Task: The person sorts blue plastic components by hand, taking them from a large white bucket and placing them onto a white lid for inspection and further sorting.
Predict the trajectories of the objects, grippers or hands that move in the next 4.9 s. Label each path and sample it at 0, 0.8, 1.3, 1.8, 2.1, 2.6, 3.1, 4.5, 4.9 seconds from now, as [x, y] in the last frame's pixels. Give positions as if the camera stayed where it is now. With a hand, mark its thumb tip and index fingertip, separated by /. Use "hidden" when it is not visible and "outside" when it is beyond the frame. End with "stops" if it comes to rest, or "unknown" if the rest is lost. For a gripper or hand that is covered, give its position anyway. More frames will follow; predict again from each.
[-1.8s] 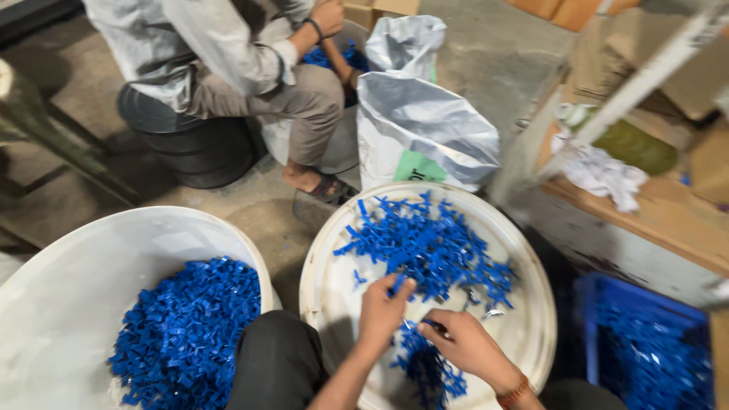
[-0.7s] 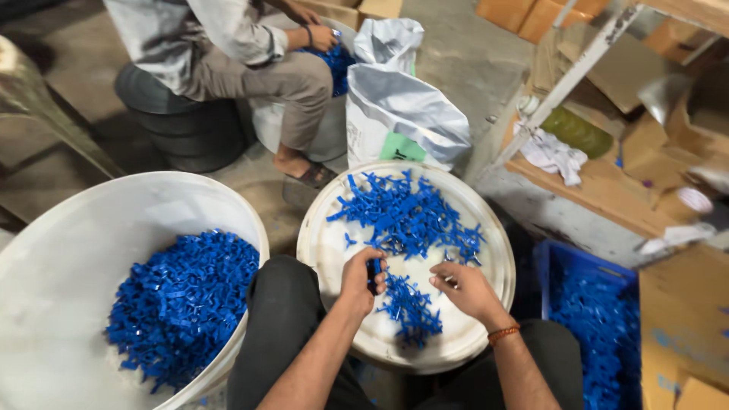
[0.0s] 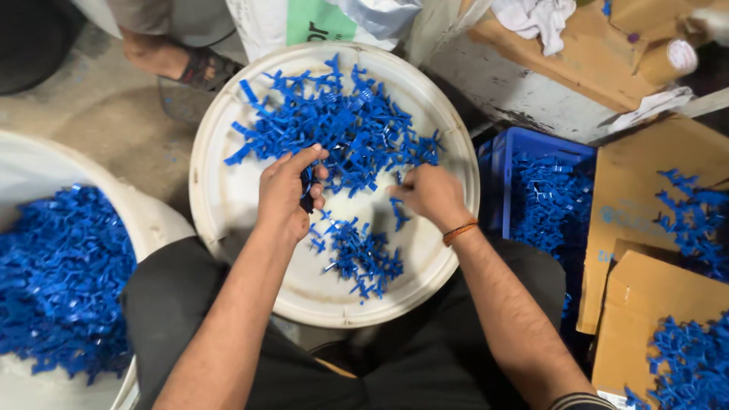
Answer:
bunch of blue plastic clips: [308, 188] [308, 213] [313, 198] [317, 174] [343, 224] [353, 222] [334, 202] [349, 209] [333, 206]
blue plastic sprue with clips: [403, 182] [387, 200] [351, 173] [347, 199] [368, 190] [399, 164] hidden hidden hidden
small blue plastic piece: hidden hidden hidden hidden hidden hidden [420, 151] [373, 188] [385, 209]
left hand: [316, 148]/[319, 158] [311, 168]/[305, 190] [315, 149]/[322, 173] [332, 162]/[328, 174] [358, 185]/[357, 202] [373, 187]/[375, 203] [343, 163]/[343, 180] [366, 175]/[360, 188] [360, 174]/[352, 186]
right hand: [389, 193]/[408, 195] [380, 179]/[378, 184] [368, 172]/[354, 177] [351, 201]/[345, 209] [378, 173]/[371, 173] [394, 171]/[398, 167] [412, 176]/[410, 147] [371, 195]/[374, 187] [379, 212]/[381, 217]

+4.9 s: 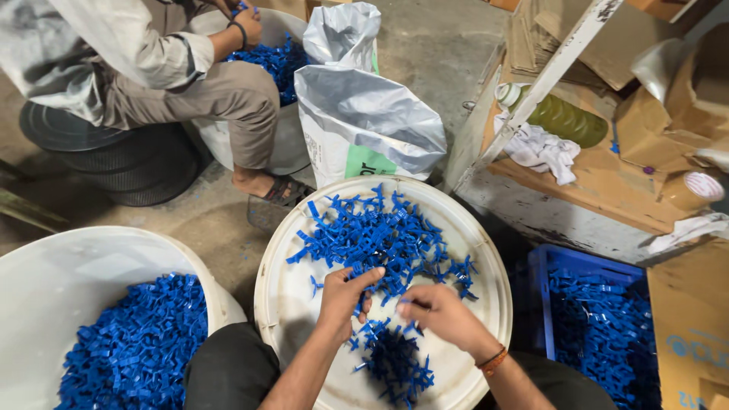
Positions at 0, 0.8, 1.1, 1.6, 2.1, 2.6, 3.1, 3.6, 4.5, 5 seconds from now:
bunch of blue plastic clips: [360, 302] [376, 296] [357, 294] [361, 292] [364, 298] [367, 286] [356, 295] [366, 299] [376, 307] [381, 310]
small blue plastic piece: hidden hidden hidden [447, 261] [428, 269] [397, 302] hidden hidden hidden hidden
small blue plastic piece: hidden hidden hidden hidden hidden hidden [457, 268] [413, 283] [405, 292] [403, 289]
left hand: [383, 275]/[377, 285] [391, 280]/[390, 281] [369, 268]/[372, 272] [371, 267]/[374, 266] [378, 272]/[372, 274] [391, 283]/[382, 291] [365, 272]/[365, 276] [384, 278]/[378, 282] [389, 290]/[384, 293] [393, 295]/[386, 294]
right hand: [398, 310]/[401, 315] [419, 280]/[414, 285] [435, 282]/[434, 277] [438, 284]/[438, 265] [435, 268]/[437, 271] [402, 314]/[402, 310] [454, 273]/[466, 273] [412, 289]/[413, 287] [416, 273]/[410, 277] [416, 274]/[408, 277]

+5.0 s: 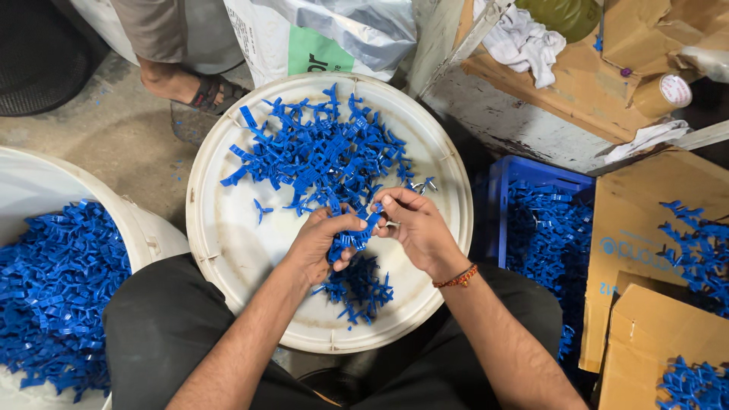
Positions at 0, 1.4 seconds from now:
left hand: [362, 223]/[354, 222] [356, 221]/[364, 204]

